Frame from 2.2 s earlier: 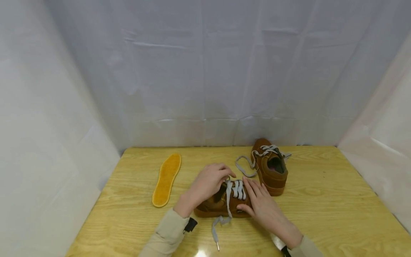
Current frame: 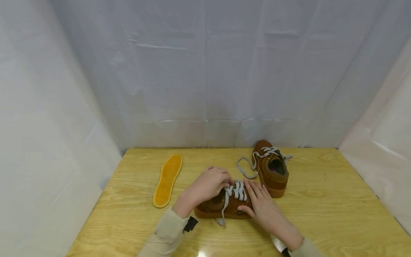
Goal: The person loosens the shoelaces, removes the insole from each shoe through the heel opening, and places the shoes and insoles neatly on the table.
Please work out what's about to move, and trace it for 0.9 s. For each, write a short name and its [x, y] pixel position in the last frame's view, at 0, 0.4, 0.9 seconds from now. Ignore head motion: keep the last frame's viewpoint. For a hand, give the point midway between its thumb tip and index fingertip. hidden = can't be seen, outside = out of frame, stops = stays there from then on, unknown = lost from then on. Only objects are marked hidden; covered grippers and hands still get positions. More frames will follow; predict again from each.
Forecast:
left hand: [226, 181] [224, 179] [216, 151]

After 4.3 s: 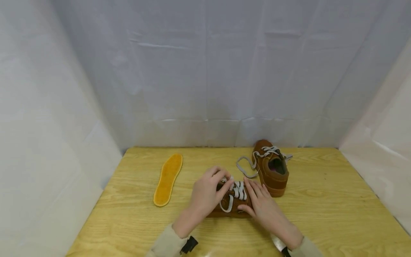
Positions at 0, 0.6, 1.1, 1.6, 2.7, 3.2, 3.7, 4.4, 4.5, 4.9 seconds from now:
left hand: [227, 180] [246, 221] [225, 183] [224, 171] [245, 214] [221, 178] [222, 176] [228, 173] [224, 173] [209, 188]

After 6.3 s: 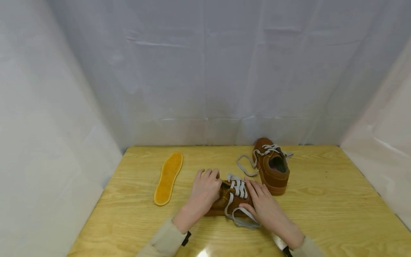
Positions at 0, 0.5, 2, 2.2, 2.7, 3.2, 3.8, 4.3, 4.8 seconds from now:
yellow insole: hidden hidden [215, 190] [215, 190] [206, 187] [195, 183] [205, 186] [208, 186] [202, 186]
left hand: [214, 182] [214, 186] [210, 181] [213, 178] [202, 178] [188, 170] [205, 176] [207, 178] [202, 176]

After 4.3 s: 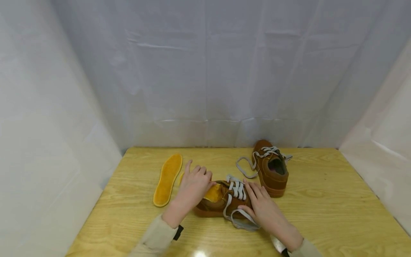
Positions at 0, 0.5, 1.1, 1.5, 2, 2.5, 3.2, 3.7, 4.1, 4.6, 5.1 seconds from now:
yellow insole: [207, 188] [201, 188] [186, 183] [181, 182] [183, 175] [188, 182] stops
left hand: [207, 180] [201, 177] [179, 172] [170, 174] [173, 170] [182, 179] [178, 182] [184, 186] [190, 177] [217, 173] [223, 180]

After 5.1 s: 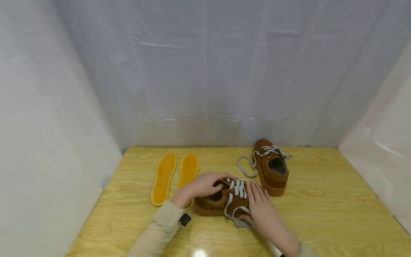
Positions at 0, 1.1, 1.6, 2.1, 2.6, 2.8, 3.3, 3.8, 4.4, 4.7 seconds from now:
brown suede shoe: [226, 199] [229, 207] [229, 207] [229, 207] [229, 207] [229, 207] [232, 206] [231, 206] [233, 205] [235, 201]
grey shoelace: [236, 194] [236, 194] [235, 190] [235, 190] [235, 190] [235, 189] [233, 187] [233, 187] [234, 185] [236, 180]
left hand: [224, 179] [215, 188] [209, 194] [209, 193] [212, 191] [211, 191] [214, 194] [216, 193] [220, 193] [223, 189]
right hand: [236, 198] [240, 181] [240, 199] [243, 218] [244, 210] [247, 197] [239, 191] [237, 195] [235, 194] [238, 190]

